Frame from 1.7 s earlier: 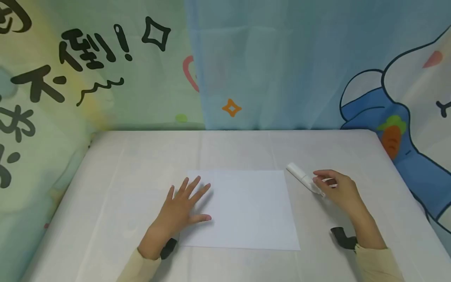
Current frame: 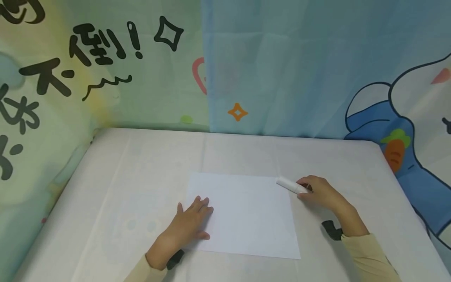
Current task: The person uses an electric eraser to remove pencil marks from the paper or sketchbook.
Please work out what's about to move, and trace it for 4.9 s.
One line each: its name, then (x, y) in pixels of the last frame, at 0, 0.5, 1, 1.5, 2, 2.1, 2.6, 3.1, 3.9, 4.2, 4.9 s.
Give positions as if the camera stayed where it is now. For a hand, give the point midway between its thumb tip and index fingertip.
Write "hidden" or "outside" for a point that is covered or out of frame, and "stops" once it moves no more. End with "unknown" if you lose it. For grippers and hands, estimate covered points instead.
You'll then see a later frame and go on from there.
white electric eraser: (294, 187) (293, 181) (288, 172) (280, 181) (271, 179) (270, 179) (267, 180) stops
right hand: (308, 187) (303, 179) (295, 174) (284, 181) (276, 180) stops

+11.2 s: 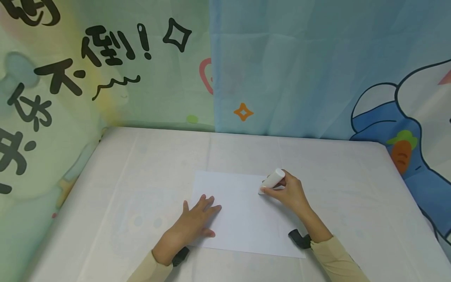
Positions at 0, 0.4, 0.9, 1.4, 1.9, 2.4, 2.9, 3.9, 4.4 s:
white electric eraser: (273, 180) (269, 181) (270, 180) (270, 180) (274, 181) (277, 181) (281, 181) stops
right hand: (280, 181) (277, 181) (277, 181) (277, 180) (281, 180) (284, 181) (288, 182) stops

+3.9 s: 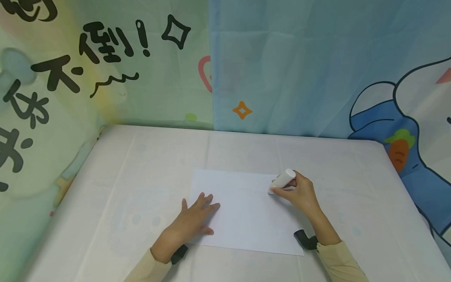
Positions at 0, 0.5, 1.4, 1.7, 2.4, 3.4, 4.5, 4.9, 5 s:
white electric eraser: (282, 180) (281, 180) (278, 180) (278, 180) (276, 179) (272, 179) (267, 178) stops
right hand: (289, 181) (288, 181) (286, 180) (285, 180) (283, 179) (279, 179) (275, 178) stops

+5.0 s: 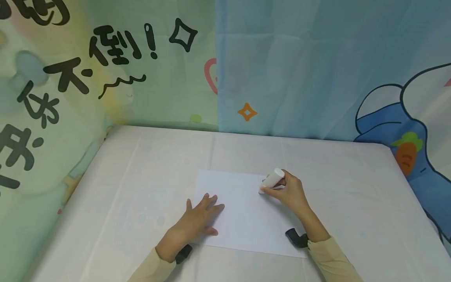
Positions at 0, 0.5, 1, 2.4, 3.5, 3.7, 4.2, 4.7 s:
white electric eraser: (272, 179) (276, 180) (279, 181) (287, 182) (288, 183) (288, 182) (287, 182) (282, 181)
right hand: (280, 180) (283, 180) (286, 181) (293, 182) (295, 183) (295, 183) (294, 183) (289, 182)

